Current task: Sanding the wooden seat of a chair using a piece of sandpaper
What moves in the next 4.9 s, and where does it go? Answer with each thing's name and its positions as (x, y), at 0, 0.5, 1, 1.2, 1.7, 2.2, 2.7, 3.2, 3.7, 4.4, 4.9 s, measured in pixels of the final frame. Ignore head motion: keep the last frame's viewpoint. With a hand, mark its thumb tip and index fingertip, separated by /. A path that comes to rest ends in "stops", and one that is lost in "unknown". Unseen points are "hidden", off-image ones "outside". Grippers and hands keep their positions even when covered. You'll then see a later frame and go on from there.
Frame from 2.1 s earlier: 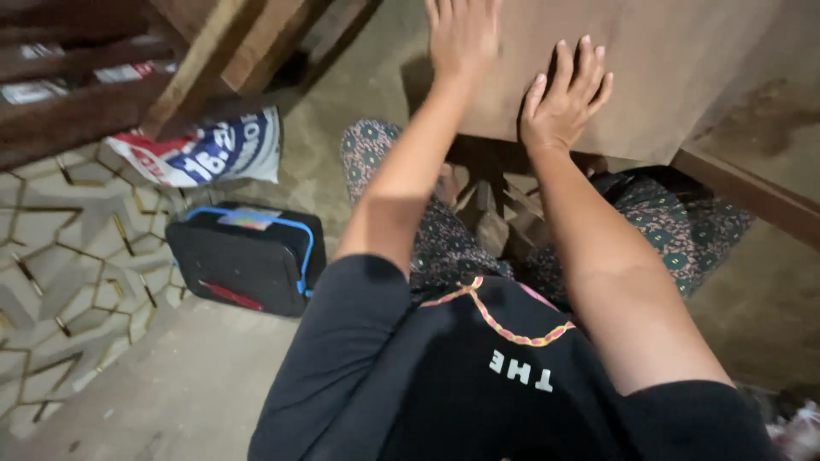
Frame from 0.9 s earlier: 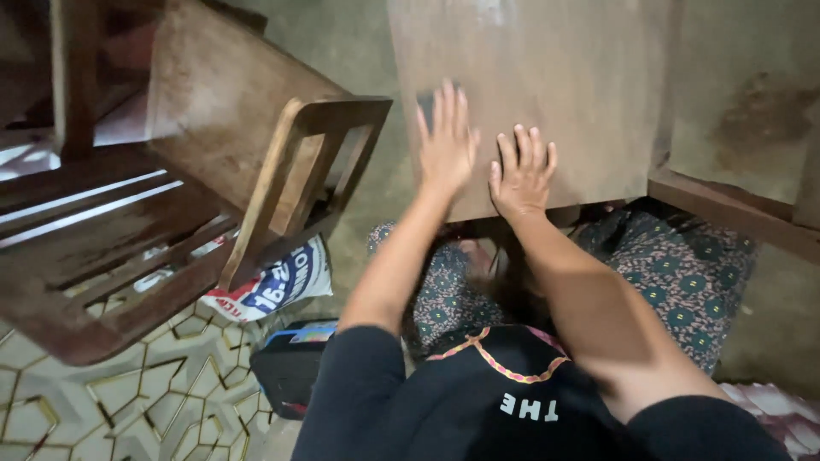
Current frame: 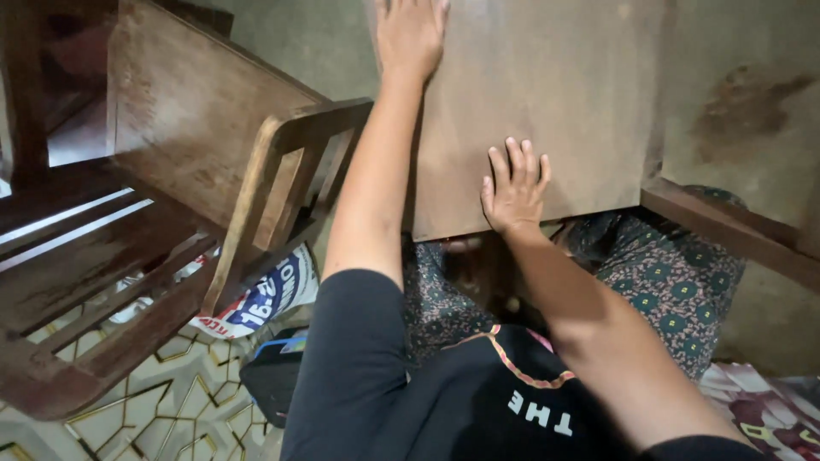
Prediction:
dark gray sandpaper: (420, 183) (411, 163) (365, 125) (359, 74) (416, 120) (455, 160) (439, 216) (374, 56) (411, 182) (419, 167) (416, 152)
right hand: (485, 177)/(491, 149) (480, 176)/(485, 148) (488, 177)/(494, 151) (490, 176)/(495, 150) (488, 178)/(494, 152) (510, 170)/(522, 140) (508, 153)/(518, 119) (503, 145)/(513, 110) stops

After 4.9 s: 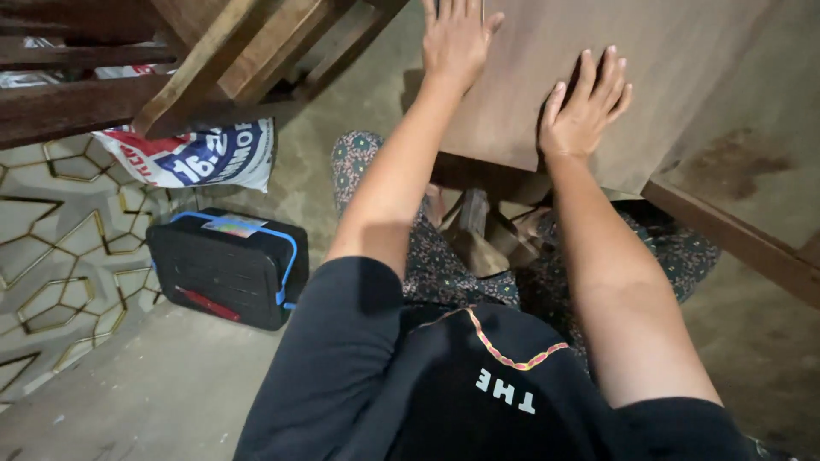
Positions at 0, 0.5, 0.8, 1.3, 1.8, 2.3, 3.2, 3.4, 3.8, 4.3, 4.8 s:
dark gray sandpaper: (466, 54) (469, 37) (482, 13) (487, 125) outside (504, 107) (493, 136) (501, 81) outside (480, 129) outside
left hand: (501, 23)/outside (513, 73)/(488, 17) (527, 41)/outside (520, 151)/(512, 103) outside (534, 125)/(537, 81) (521, 157)/(524, 110) (533, 103)/(534, 47) outside (511, 149)/(514, 103) outside
right hand: (563, 82)/(586, 51) (562, 90)/(587, 58) (563, 89)/(592, 56) (561, 97)/(590, 62) (561, 94)/(588, 62) (561, 99)/(589, 63) (570, 92)/(594, 62) (571, 93)/(596, 62) (571, 90)/(597, 58) (565, 99)/(591, 65) (567, 96)/(593, 62)

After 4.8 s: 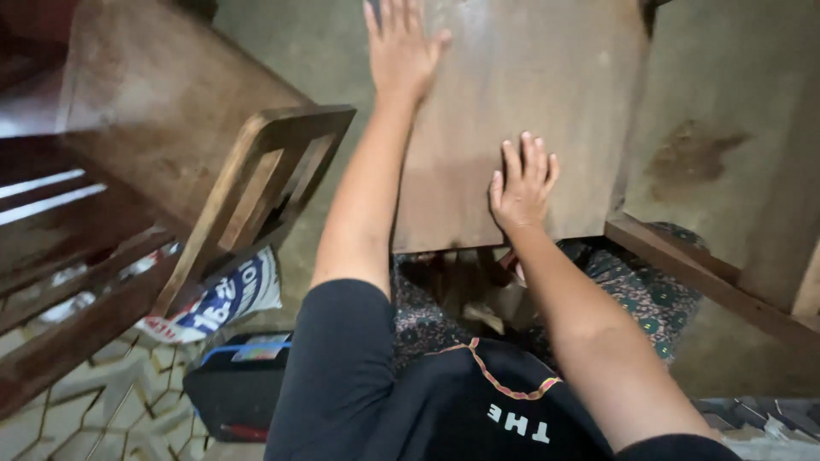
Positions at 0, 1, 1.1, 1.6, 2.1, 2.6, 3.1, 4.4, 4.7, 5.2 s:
dark gray sandpaper: (389, 18) (375, 151) (374, 146) (378, 214) (359, 15) (397, 225) hidden hidden (380, 167) (371, 137)
left hand: (458, 41)/outside (421, 147)/(378, 118) (421, 142)/(377, 114) (418, 205)/(380, 184) outside (445, 232)/(406, 199) (427, 18)/outside (424, 51)/(385, 22) (434, 181)/(394, 143) (427, 148)/(384, 112)
right hand: (496, 173)/(505, 144) (460, 167)/(470, 135) (452, 167)/(459, 134) (453, 165)/(457, 132) (449, 161)/(454, 129) (451, 167)/(456, 136) (446, 161)/(453, 128) (451, 156)/(456, 125) (453, 163)/(459, 134) (453, 164)/(459, 133)

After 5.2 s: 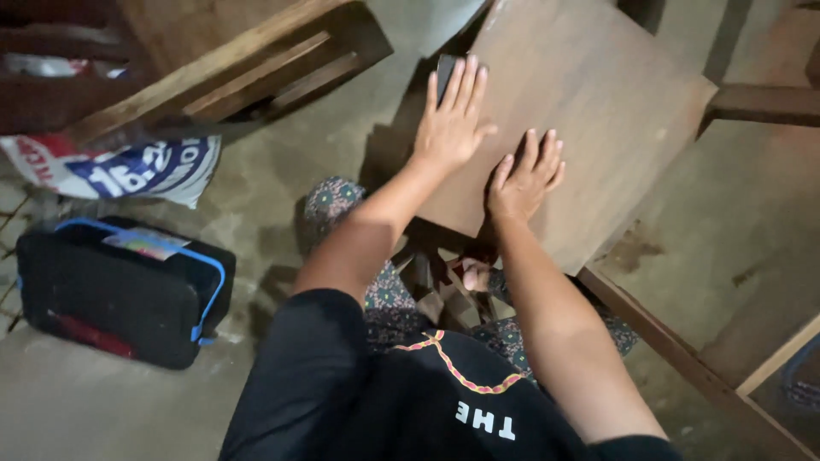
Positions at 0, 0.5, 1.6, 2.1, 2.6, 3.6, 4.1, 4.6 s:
dark gray sandpaper: (452, 86) hidden (530, 75) (559, 28) (476, 211) (524, 170) (515, 149) (526, 127)
right hand: (511, 154)/(532, 130) (514, 151)/(536, 126) (539, 207)/(560, 188) (545, 205)/(568, 187) (544, 207)/(564, 188) (543, 209)/(562, 190) (548, 210)/(562, 191) (563, 194)/(578, 173)

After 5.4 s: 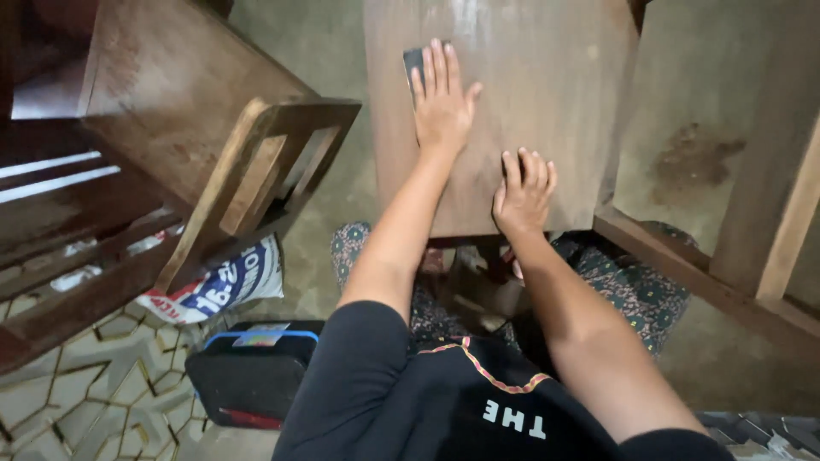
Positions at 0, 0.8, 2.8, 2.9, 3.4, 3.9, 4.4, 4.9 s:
dark gray sandpaper: (432, 79) (434, 189) hidden (358, 21) (400, 209) outside (433, 128) (453, 217)
left hand: (479, 85)/(448, 47) (474, 202)/(452, 165) unknown
right hand: (504, 179)/(508, 153) (499, 181)/(504, 156) (494, 176)/(493, 147) (494, 176)/(494, 148) (492, 183)/(494, 155) (494, 179)/(496, 150) (497, 184)/(498, 158) (530, 185)/(538, 159)

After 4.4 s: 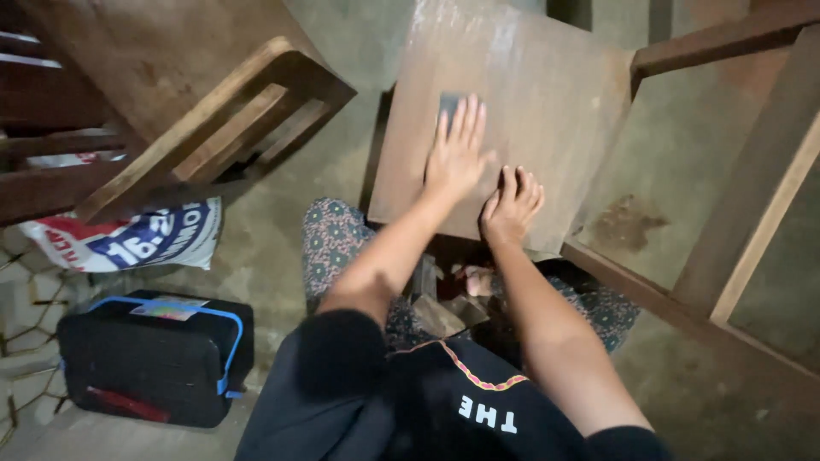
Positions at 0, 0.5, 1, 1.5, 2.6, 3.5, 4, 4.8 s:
dark gray sandpaper: (457, 122) (450, 211) (495, 64) (508, 105) (529, 59) (514, 41) (501, 101) (494, 43)
left hand: (494, 153)/(482, 106) (477, 228)/(476, 195) (533, 91)/(525, 43) (536, 134)/(536, 90) (556, 87)/(559, 44) (544, 68)/(547, 19) (530, 127)/(530, 82) (527, 69)/(524, 22)
right hand: (499, 190)/(507, 166) (527, 198)/(542, 176) (540, 190)/(556, 169) (538, 191)/(555, 171) (539, 191)/(554, 171) stops

